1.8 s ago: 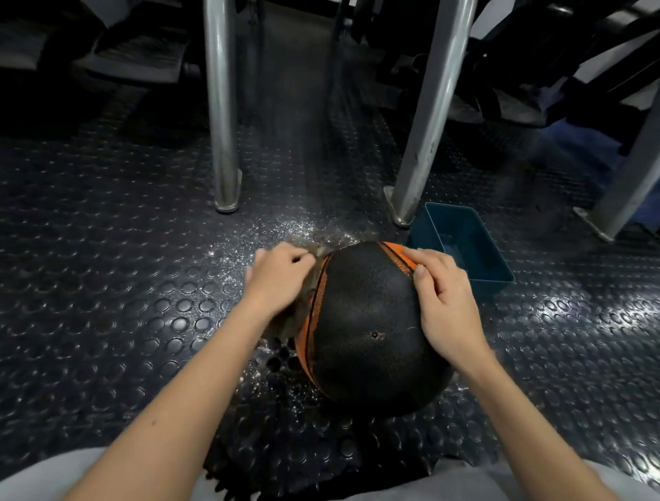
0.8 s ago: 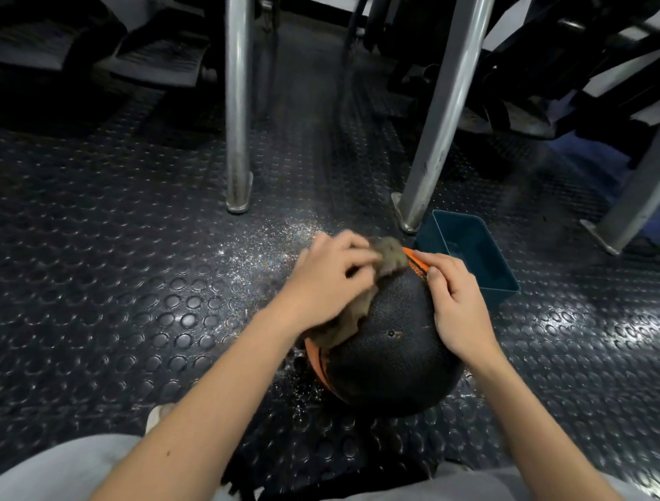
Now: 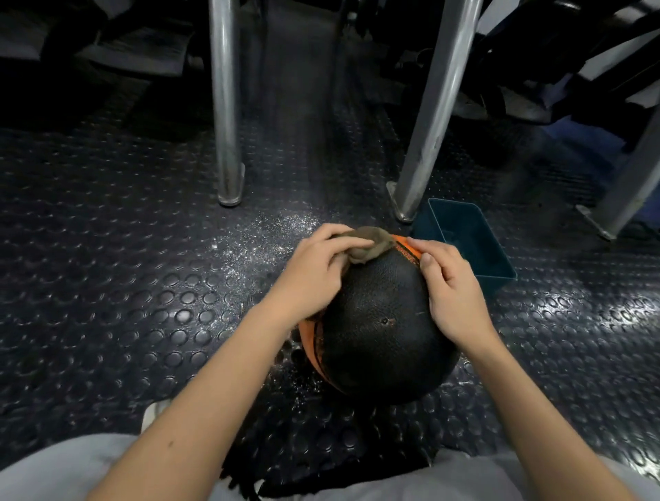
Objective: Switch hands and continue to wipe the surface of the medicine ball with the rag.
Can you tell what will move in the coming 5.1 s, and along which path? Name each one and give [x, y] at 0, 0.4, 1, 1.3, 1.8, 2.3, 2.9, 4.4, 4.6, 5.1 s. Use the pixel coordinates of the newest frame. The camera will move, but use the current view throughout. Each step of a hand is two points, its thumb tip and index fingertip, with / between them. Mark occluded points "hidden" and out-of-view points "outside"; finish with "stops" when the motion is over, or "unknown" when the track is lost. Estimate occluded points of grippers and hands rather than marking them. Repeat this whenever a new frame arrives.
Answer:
orange and black medicine ball: [379, 319] [386, 317] [382, 318] [377, 321] [372, 322] [370, 321] [367, 324] [375, 320] [376, 320] [386, 315]
olive-brown rag: [363, 247] [382, 260] [374, 260] [328, 247] [325, 250] [347, 247] [327, 249] [311, 266] [344, 228] [344, 233]
left hand: [341, 249]/[368, 240] [350, 253]/[389, 252] [341, 253]/[379, 251] [307, 244]/[337, 237] [306, 253]/[346, 241] [325, 242]/[367, 242] [313, 248]/[352, 243] [307, 259]/[326, 246] [329, 225]/[353, 198] [336, 223]/[358, 197]
right hand: [426, 253]/[404, 238] [432, 253]/[414, 239] [429, 254]/[407, 239] [421, 256]/[398, 240] [409, 256]/[387, 240] [404, 252]/[382, 237] [403, 260]/[381, 242] [413, 255]/[393, 239] [416, 255]/[395, 239] [429, 248]/[413, 237]

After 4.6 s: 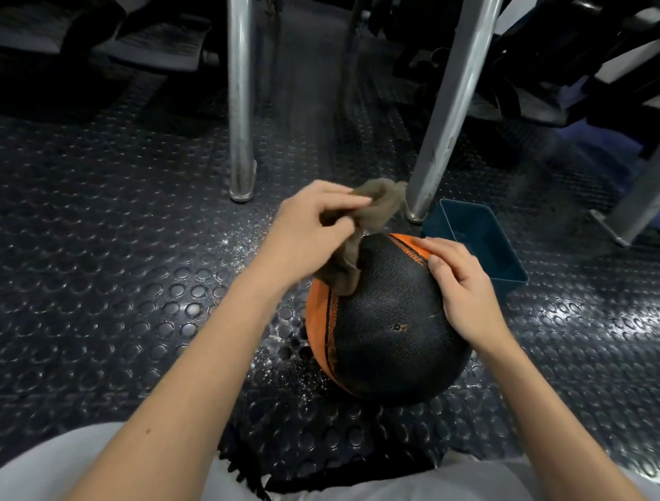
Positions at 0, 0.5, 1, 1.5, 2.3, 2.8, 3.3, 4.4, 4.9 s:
orange and black medicine ball: [389, 319] [398, 314] [392, 284] [406, 278] [400, 276] [392, 275] [382, 277] [376, 280] [376, 274]
olive-brown rag: [359, 225] [359, 230] [309, 274] [320, 279] [313, 227] [323, 233] [292, 243] [302, 243] [325, 215]
left hand: [344, 222]/[370, 195] [352, 220]/[374, 194] [306, 248]/[319, 237] [317, 271]/[332, 250] [305, 215]/[320, 216] [317, 222]/[341, 239] [286, 229]/[313, 246] [321, 223]/[315, 235] [331, 225]/[323, 179]
right hand: [430, 255]/[410, 238] [444, 248]/[427, 237] [402, 252]/[398, 220] [435, 239]/[432, 212] [452, 245]/[462, 225] [416, 281]/[456, 236] [428, 262]/[441, 225] [434, 236]/[453, 215] [417, 241]/[406, 216]

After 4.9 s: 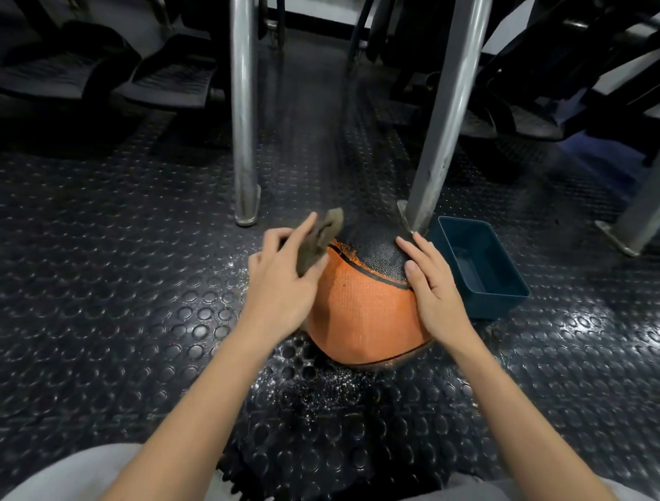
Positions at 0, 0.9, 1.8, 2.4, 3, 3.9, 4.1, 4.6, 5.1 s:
olive-brown rag: [320, 240] [309, 261] [304, 260] [367, 245] [363, 248] [353, 256] [301, 252] [321, 221] [343, 218]
left hand: [325, 249]/[316, 206] [277, 265]/[313, 233] [270, 265]/[308, 227] [327, 257]/[374, 215] [328, 257]/[371, 233] [313, 265]/[356, 231] [270, 266]/[295, 227] [287, 249]/[313, 202] [306, 249]/[344, 204]

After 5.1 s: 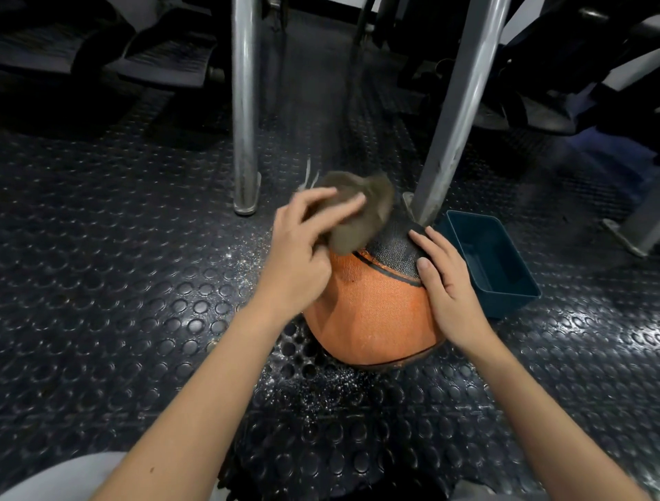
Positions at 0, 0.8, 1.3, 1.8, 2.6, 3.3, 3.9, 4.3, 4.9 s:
orange and black medicine ball: [375, 293] [381, 290] [394, 287] [393, 287] [384, 289] stops
olive-brown rag: [354, 210] [306, 266] [332, 252] [359, 227] [306, 273] [343, 246] [314, 262] [311, 266] [324, 212]
left hand: [312, 242]/[356, 194] [287, 282]/[303, 242] [305, 281]/[319, 229] [325, 268]/[349, 211] [302, 279]/[314, 247] [361, 257]/[352, 227] [316, 258]/[324, 254] [311, 257]/[319, 250] [315, 229]/[322, 209]
right hand: [422, 259]/[411, 232] [427, 254]/[416, 230] [452, 248]/[441, 228] [446, 250]/[436, 227] [434, 252]/[426, 228] [435, 251]/[427, 228] [433, 253]/[425, 228] stops

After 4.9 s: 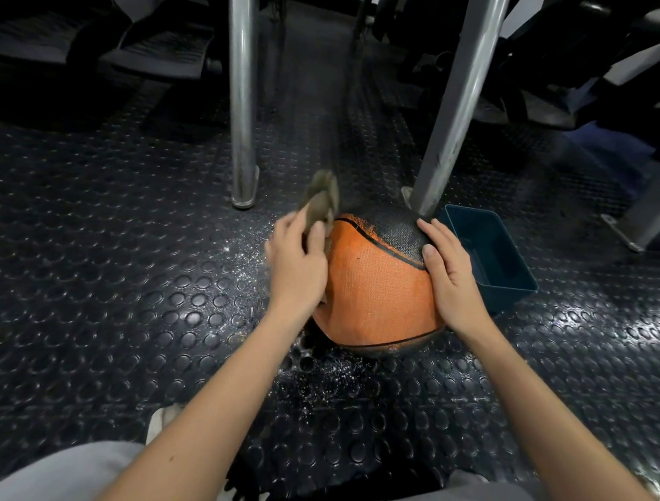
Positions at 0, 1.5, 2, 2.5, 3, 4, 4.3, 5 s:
olive-brown rag: [322, 205] [341, 199] [370, 214] [379, 234] [376, 227] [331, 219] [390, 214] [307, 220]
left hand: [312, 221]/[320, 201] [329, 219]/[333, 194] [367, 227]/[379, 197] [371, 244]/[389, 219] [365, 237]/[385, 219] [315, 230]/[327, 214] [373, 227]/[388, 208] [296, 224]/[300, 210]

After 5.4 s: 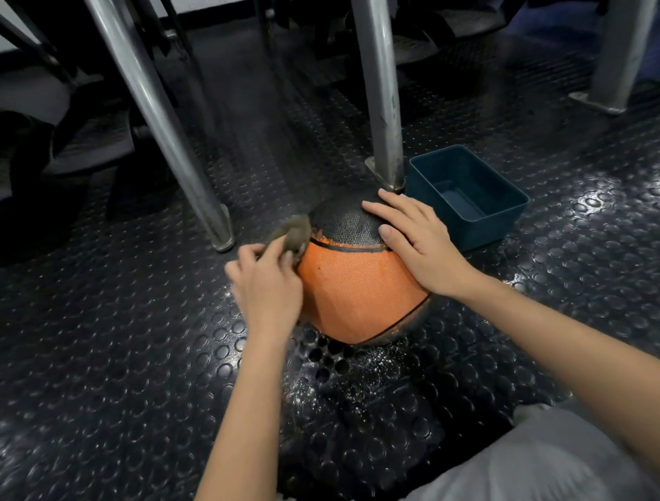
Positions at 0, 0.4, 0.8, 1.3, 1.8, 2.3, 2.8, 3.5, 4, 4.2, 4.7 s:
olive-brown rag: [292, 237] [311, 228] [344, 223] [334, 221] [329, 221] [336, 220] [334, 224] [320, 224] [335, 223] [284, 239] [290, 234]
left hand: [281, 249]/[283, 233] [297, 246]/[300, 226] [332, 242]/[346, 215] [324, 239]/[332, 216] [316, 239]/[323, 217] [322, 239]/[332, 217] [315, 242]/[328, 219] [310, 245]/[329, 223] [325, 242]/[341, 224] [270, 253]/[279, 236] [275, 251]/[285, 232]
right hand: [385, 222]/[366, 198] [386, 221]/[367, 198] [387, 219]/[368, 197] [383, 220]/[366, 197] [385, 221]/[366, 197] [383, 221]/[366, 198] [384, 220]/[367, 194] [381, 235]/[355, 204] [377, 239]/[354, 205] [376, 237]/[355, 203] [372, 239]/[350, 207]

